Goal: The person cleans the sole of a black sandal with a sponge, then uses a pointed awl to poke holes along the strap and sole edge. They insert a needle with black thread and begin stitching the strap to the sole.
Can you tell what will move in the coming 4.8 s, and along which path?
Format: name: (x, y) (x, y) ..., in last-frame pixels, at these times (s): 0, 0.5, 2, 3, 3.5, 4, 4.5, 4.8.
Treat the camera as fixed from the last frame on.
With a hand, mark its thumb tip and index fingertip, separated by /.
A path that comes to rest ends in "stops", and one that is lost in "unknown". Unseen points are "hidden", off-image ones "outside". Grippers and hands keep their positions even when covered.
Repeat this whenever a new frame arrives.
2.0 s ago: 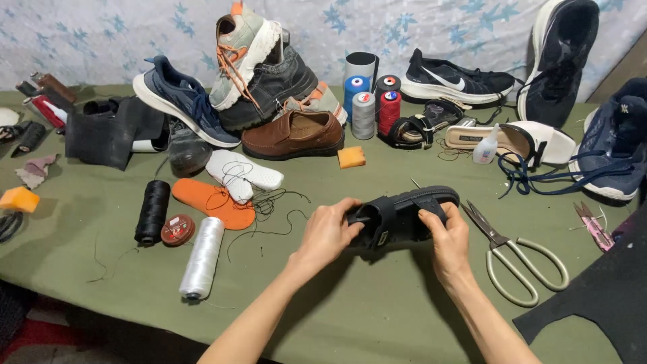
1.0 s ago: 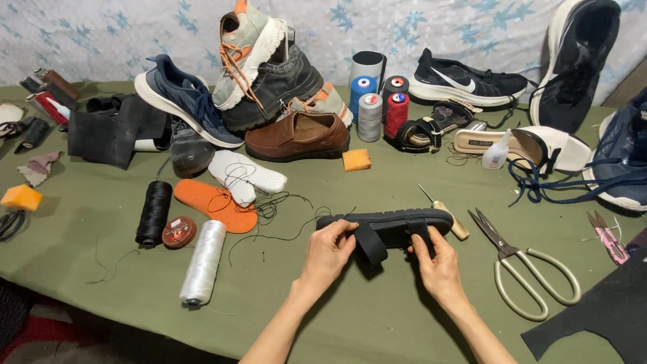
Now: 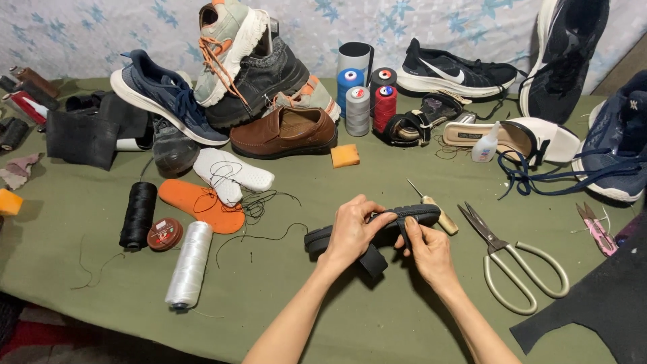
left hand: (393, 216)/(385, 212) (395, 220)/(386, 215) (387, 215)/(383, 206) (397, 201)/(379, 207) (396, 205)/(378, 210) (397, 212)/(377, 213) (396, 234)/(381, 215) (395, 232)/(380, 215)
right hand: (408, 218)/(396, 246) (410, 224)/(397, 248) (407, 215)/(398, 246) (403, 211)/(393, 230) (404, 216)/(393, 237) (426, 205)/(433, 192) (427, 204)/(428, 210) (424, 206)/(426, 211)

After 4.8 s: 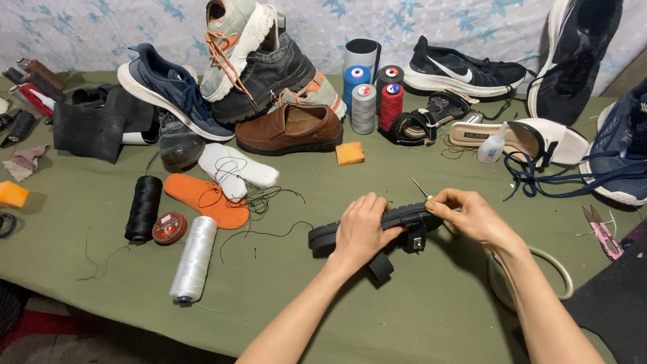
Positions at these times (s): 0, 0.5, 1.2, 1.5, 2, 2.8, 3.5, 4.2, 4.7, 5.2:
left hand: (398, 232)/(384, 215) (337, 212)/(325, 203) (340, 225)/(324, 232) (338, 222)/(319, 233) (340, 224)/(323, 232) (352, 220)/(339, 227) (327, 234)/(328, 234) (332, 229)/(323, 237) (331, 223)/(318, 238) (331, 226)/(319, 233)
right hand: (428, 206)/(430, 211) (411, 209)/(406, 204) (362, 233)/(368, 252) (366, 237)/(366, 254) (367, 239)/(365, 253) (365, 239)/(363, 245) (367, 241)/(365, 248) (366, 240)/(364, 246) (365, 236)/(363, 242) (366, 234)/(362, 242)

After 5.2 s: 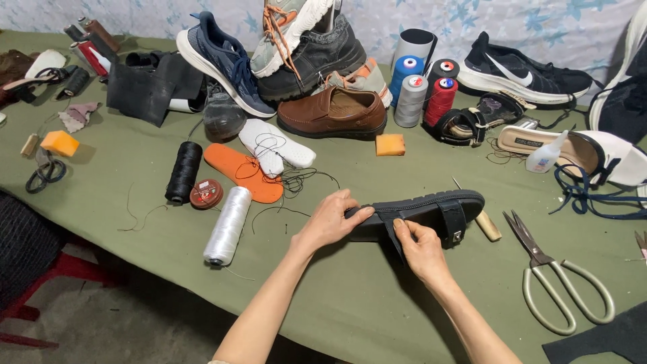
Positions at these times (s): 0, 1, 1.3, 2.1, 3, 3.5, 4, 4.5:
black sandal with two straps: (414, 214) (418, 212) (419, 210) (408, 214) (418, 224) (417, 225) (424, 224) (415, 223)
left hand: (369, 211)/(355, 218) (378, 232)/(371, 213) (378, 227)/(368, 207) (161, 98)/(175, 73) (379, 245)/(377, 220) (380, 247)/(378, 223) (384, 244)/(380, 220) (385, 238)/(379, 214)
right hand: (399, 226)/(393, 234) (382, 225)/(398, 199) (383, 218)/(398, 197) (382, 224)/(391, 200) (414, 236)/(412, 205) (399, 237)/(400, 214) (398, 236)/(401, 212) (459, 184)/(448, 174)

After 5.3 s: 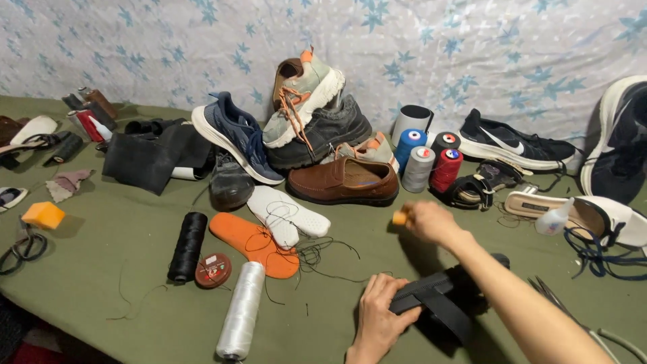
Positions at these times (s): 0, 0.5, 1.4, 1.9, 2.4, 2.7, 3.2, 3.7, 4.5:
black sandal with two straps: (445, 295) (449, 300) (442, 297) (447, 284) (436, 289) (442, 279) (433, 284) (437, 281) (434, 277)
worn orange sponge: (401, 217) (505, 266) (481, 248) (417, 274) outside outside (500, 255) (512, 270) (443, 287)
left hand: (416, 306)/(406, 284) (420, 310)/(410, 288) (419, 306)/(408, 285) (417, 302)/(393, 286) (416, 297)/(395, 286) (414, 289)/(393, 282) stops
right hand: (410, 219)/(403, 213) (517, 281)/(490, 262) (495, 263)/(485, 236) (428, 290)/(418, 266) (478, 263)/(471, 248) outside (480, 251)/(485, 243) (492, 266)/(500, 254) (432, 290)/(430, 282)

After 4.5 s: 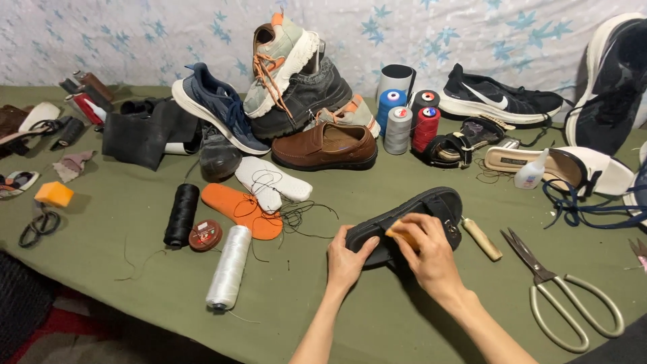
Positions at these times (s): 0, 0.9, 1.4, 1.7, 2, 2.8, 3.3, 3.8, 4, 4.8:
black sandal with two straps: (402, 227) (418, 226) (419, 221) (408, 226) (403, 225) (409, 229) (408, 232) (402, 215) (402, 218) (401, 222)
worn orange sponge: (401, 233) (368, 237) (382, 238) (479, 206) (507, 200) (491, 196) stops
left hand: (380, 239)/(362, 232) (375, 253)/(368, 238) (378, 253)/(369, 237) (382, 244)/(366, 230) (378, 240)/(362, 230) (383, 245)/(370, 234) (376, 239)/(369, 234) (358, 229)/(359, 233) (361, 228)/(361, 232) (367, 231)/(362, 234)
right hand: (397, 238)/(395, 231) (376, 248)/(365, 236) (391, 244)/(379, 232) (490, 218)/(473, 200) (519, 208)/(506, 194) (539, 205)/(533, 196) (466, 201)/(464, 185) (459, 207)/(446, 205) (449, 214)/(443, 204) (434, 234)/(453, 220)

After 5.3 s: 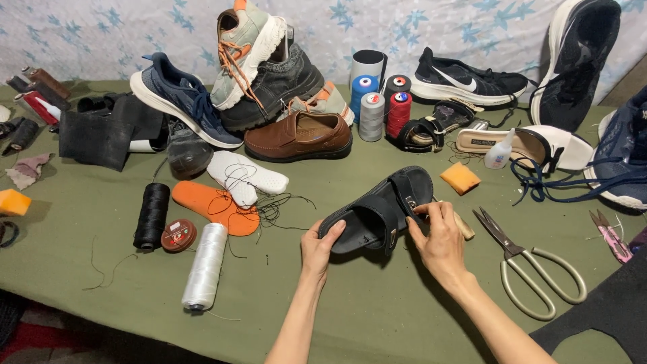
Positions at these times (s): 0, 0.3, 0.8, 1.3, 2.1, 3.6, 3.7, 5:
black sandal with two straps: (377, 212) (377, 218) (387, 223) (372, 216) (373, 218) (373, 218) (373, 218) (379, 215)
wooden-handled awl: (463, 226) (463, 226) (463, 226) (463, 226) (468, 213) (470, 210) (471, 210) (473, 217)
loose strand of black thread: (288, 227) (288, 227) (288, 227) (288, 227) hidden (340, 174) (339, 174) (329, 176)
left hand: (345, 221)/(340, 224) (351, 224)/(342, 224) (362, 244)/(351, 225) (343, 223)/(336, 223) (264, 173)/(282, 162) (344, 150)/(338, 128) (378, 178)/(363, 157) (365, 253)/(342, 208)
right hand: (410, 221)/(418, 214) (416, 222)/(427, 210) (421, 235)/(432, 224) (449, 212)/(449, 206) (447, 220)/(460, 217) (447, 220)/(460, 215) (448, 219)/(459, 215) (455, 216)/(467, 212)

